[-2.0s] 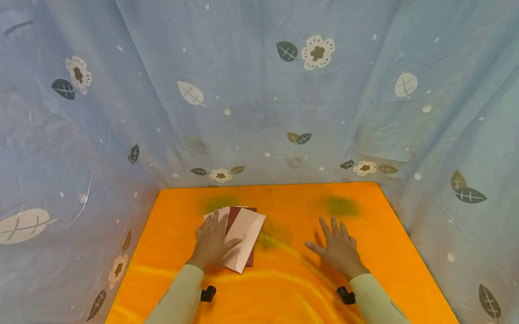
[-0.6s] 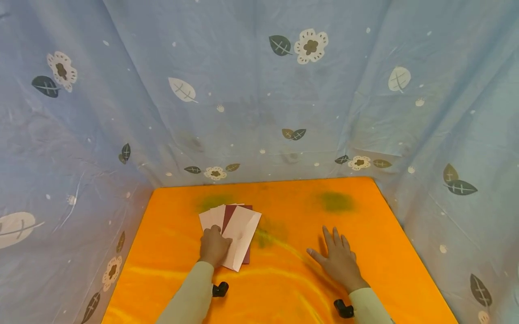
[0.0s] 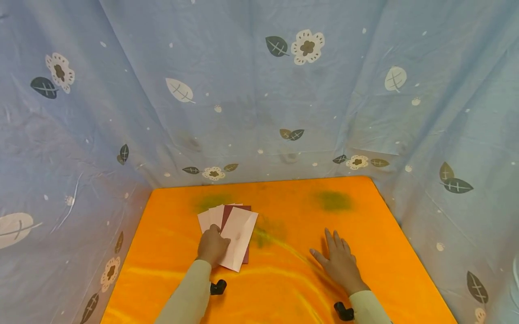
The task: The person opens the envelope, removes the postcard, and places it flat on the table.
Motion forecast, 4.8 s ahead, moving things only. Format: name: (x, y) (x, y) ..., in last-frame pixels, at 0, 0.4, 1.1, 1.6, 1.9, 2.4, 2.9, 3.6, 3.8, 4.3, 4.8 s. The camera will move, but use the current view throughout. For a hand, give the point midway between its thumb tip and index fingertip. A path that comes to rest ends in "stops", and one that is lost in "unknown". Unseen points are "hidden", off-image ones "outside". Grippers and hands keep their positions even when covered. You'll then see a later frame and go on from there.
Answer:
pale pink envelope: (238, 238) (237, 239) (239, 236) (245, 240) (248, 239) (259, 236) (272, 251) (275, 257) (276, 258) stops
left hand: (224, 237) (225, 237) (229, 230) (238, 233) (242, 233) (248, 237) (262, 250) (264, 258) (264, 260) (263, 267) (278, 262)
right hand: (321, 241) (322, 243) (317, 249) (318, 251) unknown

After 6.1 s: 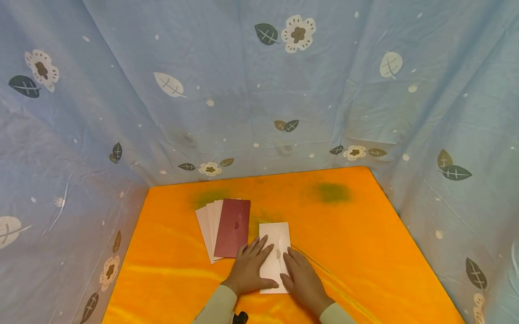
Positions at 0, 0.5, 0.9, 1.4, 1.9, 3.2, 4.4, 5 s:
right hand: (285, 267) (286, 266) (285, 264) (285, 264) (286, 266) (303, 261) stops

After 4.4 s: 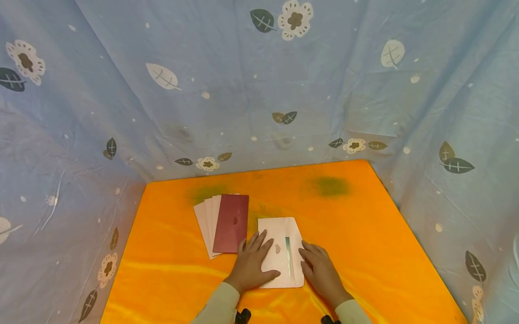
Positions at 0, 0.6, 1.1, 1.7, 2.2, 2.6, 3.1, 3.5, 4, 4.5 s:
left hand: (277, 257) (286, 259) (286, 260) (292, 269) stops
right hand: (302, 258) (302, 257) (302, 257) (302, 257) (302, 257) (302, 258) (302, 257) (300, 248) (304, 240) (306, 231)

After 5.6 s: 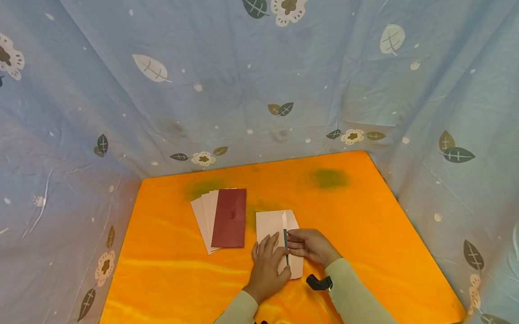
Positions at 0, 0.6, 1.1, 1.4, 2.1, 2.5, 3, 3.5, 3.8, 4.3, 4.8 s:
dark green postcard: (286, 245) (286, 245) (286, 245) (286, 245) (289, 246) (290, 245) (291, 245) (294, 241) (295, 238) (299, 234) (302, 229)
right hand: (292, 234) (288, 237) (288, 238) (288, 238) (295, 233) (297, 232) (298, 230) (304, 226) (308, 223) (314, 220) (318, 216)

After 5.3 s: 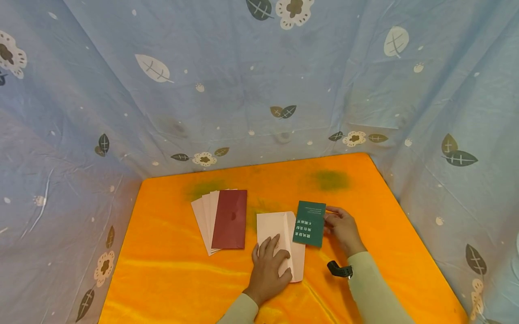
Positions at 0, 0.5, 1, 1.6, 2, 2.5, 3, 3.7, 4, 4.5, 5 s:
dark green postcard: (310, 223) (314, 218) (318, 214) (322, 209) stops
right hand: (328, 212) (335, 208) (339, 205) (343, 201) (346, 201) (345, 201) (345, 200) (345, 203) (337, 203) (318, 211) (309, 220)

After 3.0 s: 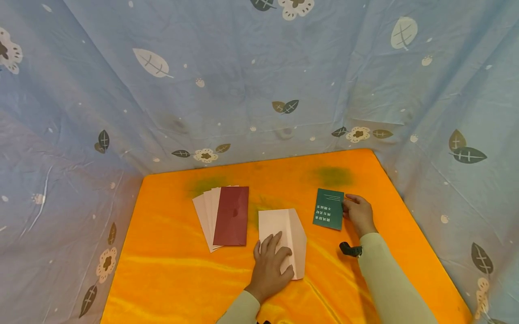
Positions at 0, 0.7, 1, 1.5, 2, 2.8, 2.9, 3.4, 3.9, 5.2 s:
left hand: (292, 263) (291, 263) (292, 263) (292, 263) (292, 262) (260, 237) (251, 230) (240, 222) (242, 224) (237, 222)
right hand: (348, 197) (348, 200) (340, 200) (320, 209) (311, 217) (308, 224) (307, 225) (303, 231) (301, 238) (297, 245)

